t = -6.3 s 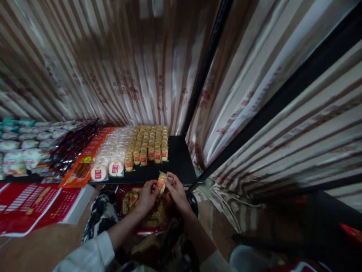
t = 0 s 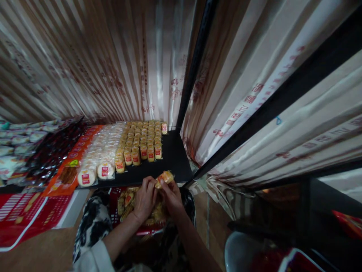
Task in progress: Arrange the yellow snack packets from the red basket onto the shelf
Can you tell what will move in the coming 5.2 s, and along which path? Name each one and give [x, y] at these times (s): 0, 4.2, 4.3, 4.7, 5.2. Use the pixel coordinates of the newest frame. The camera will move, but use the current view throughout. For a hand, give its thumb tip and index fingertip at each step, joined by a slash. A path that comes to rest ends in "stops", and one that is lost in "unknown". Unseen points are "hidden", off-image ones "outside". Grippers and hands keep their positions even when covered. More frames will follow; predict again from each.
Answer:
yellow snack packet with red label: [165, 179] [164, 131] stops
left hand: [154, 188]/[158, 182] [134, 203]/[135, 198] [137, 200]/[139, 196] [135, 204]/[138, 199] [135, 211]/[137, 206]

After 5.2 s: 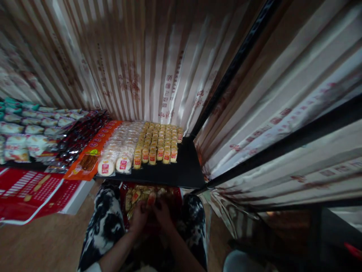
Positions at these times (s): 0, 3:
yellow snack packet with red label: [151, 200] [180, 139]
left hand: [146, 209]/[148, 204] [186, 164]/[183, 160]
right hand: [152, 203]/[152, 199] [185, 154]/[185, 150]

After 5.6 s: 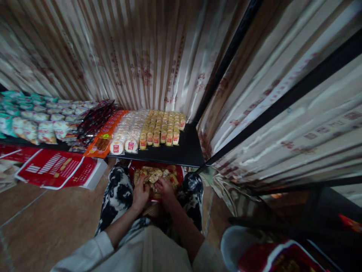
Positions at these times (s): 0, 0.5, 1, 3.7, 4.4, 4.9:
yellow snack packet with red label: hidden [157, 174] [161, 171] [183, 127] stops
left hand: [147, 185]/[149, 176] [156, 179]/[155, 177] [157, 173]/[156, 177] [188, 152]/[186, 146] unknown
right hand: [158, 177]/[159, 177] [159, 174]/[161, 172] [166, 172]/[165, 162] [186, 143]/[185, 140] [146, 181]/[142, 178] unknown

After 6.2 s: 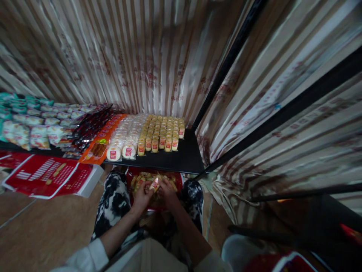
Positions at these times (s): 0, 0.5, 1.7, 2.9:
yellow snack packet with red label: [155, 184] [173, 169] [183, 135] [182, 135]
left hand: [153, 188]/[152, 184] [168, 176]/[169, 171] [188, 144]/[183, 140] [186, 157]/[184, 153]
right hand: [158, 180]/[157, 179] [175, 170]/[175, 166] [184, 137]/[186, 134] [183, 140]/[185, 134]

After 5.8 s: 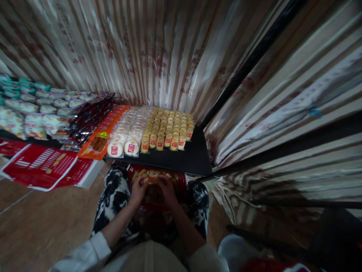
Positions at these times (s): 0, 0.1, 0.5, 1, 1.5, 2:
yellow snack packet with red label: [152, 180] [153, 180] [164, 174] [185, 163] [194, 145] [190, 139]
right hand: [158, 180]/[158, 177] [159, 182]/[160, 177] [172, 177]/[173, 171] [186, 168]/[185, 165] [196, 149]/[196, 144] [192, 142]/[193, 137]

